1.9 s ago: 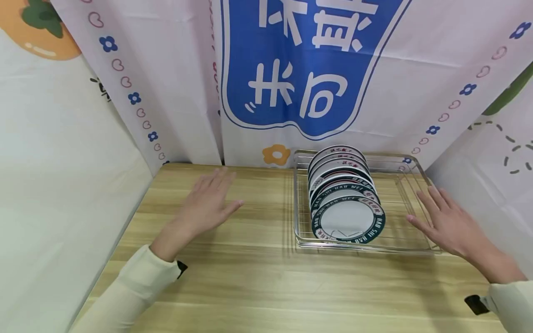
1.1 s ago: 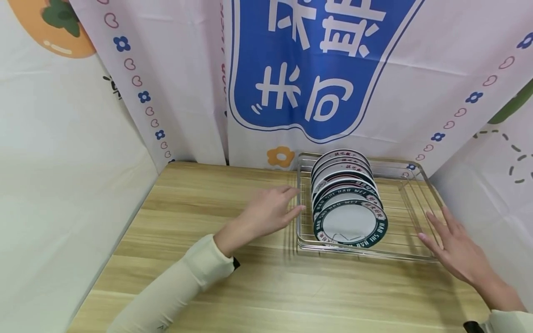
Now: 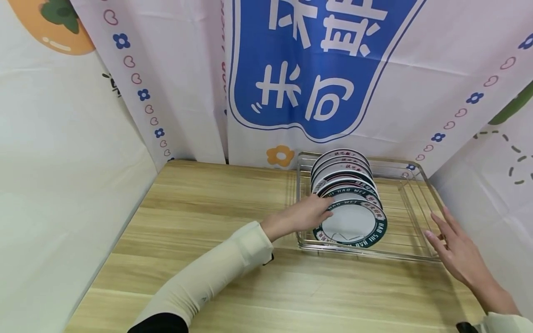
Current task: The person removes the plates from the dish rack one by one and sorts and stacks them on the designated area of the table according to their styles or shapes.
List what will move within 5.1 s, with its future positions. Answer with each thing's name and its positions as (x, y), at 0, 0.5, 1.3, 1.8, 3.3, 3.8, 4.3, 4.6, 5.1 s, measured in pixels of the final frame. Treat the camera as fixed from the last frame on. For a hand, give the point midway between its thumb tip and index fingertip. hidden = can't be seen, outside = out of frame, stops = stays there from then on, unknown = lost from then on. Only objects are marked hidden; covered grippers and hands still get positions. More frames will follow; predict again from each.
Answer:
white plate with green lettered rim: (351, 223) (350, 222) (351, 207) (321, 168) (268, 187) (269, 190) stops
left hand: (328, 209) (327, 208) (317, 203) (283, 169) (243, 186) (243, 191) (243, 197) (243, 201) (235, 199)

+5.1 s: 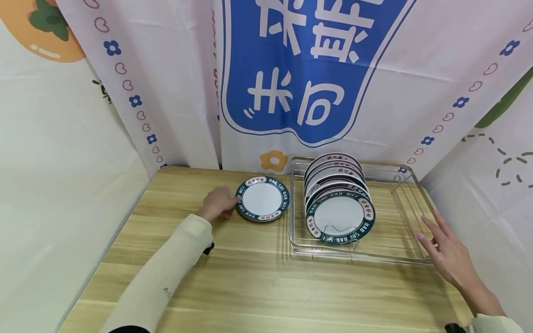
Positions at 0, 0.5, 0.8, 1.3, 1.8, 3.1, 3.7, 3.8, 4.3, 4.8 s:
white plate with green lettered rim: (340, 216) (340, 216) (340, 216) (340, 216) (340, 216) (342, 218) (341, 218) (342, 218) (341, 204) (330, 190)
left hand: (229, 204) (232, 189) (248, 180) (291, 184) (318, 197) (316, 207) (317, 208) (318, 207) (312, 199) (298, 188)

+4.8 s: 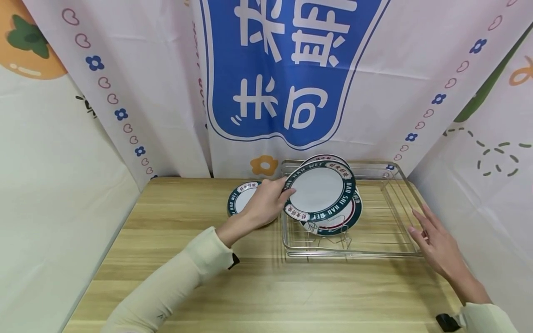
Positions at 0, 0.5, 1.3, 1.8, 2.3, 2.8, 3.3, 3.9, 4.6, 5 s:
white plate with green lettered rim: (318, 191) (289, 174) (241, 175) (236, 191) (240, 200) (245, 201) (248, 202) (252, 202) stops
left hand: (287, 191) (259, 176) (216, 181) (213, 196) (217, 203) (221, 203) (225, 206) (225, 210) (226, 212) (224, 206)

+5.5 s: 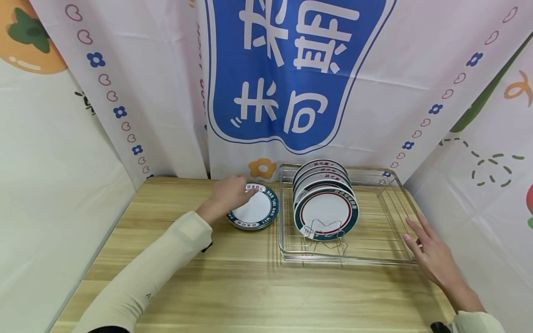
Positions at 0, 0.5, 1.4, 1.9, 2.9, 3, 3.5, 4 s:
green-rimmed plate with red ring: (326, 214) (326, 214) (326, 213) (326, 214) (322, 201) (321, 198) (294, 179) (233, 169)
left hand: (247, 186) (282, 189) (308, 200) (306, 201) (298, 193) (295, 191) (264, 174) (204, 168)

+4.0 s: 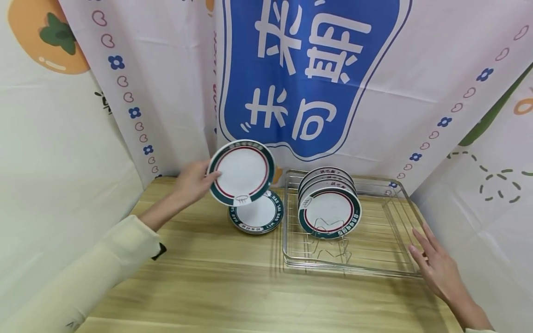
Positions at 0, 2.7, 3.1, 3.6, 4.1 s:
green-rimmed plate with red ring: (241, 172) (182, 203) stops
left hand: (213, 170) (158, 215) (158, 220) (155, 222) (149, 207)

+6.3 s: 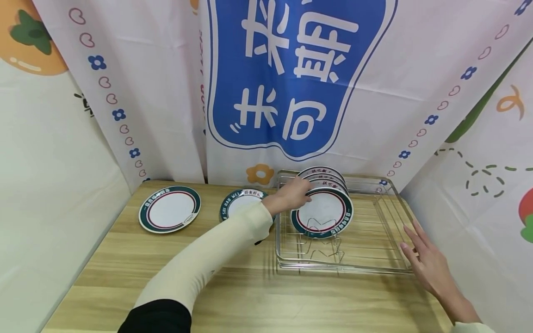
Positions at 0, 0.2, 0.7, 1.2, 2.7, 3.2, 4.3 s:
green-rimmed plate with red ring: (321, 212) (321, 212) (323, 208) (323, 194) (230, 166) (187, 175) (167, 204)
left hand: (304, 201) (303, 201) (305, 196) (299, 187) (201, 164) (158, 178) (138, 212)

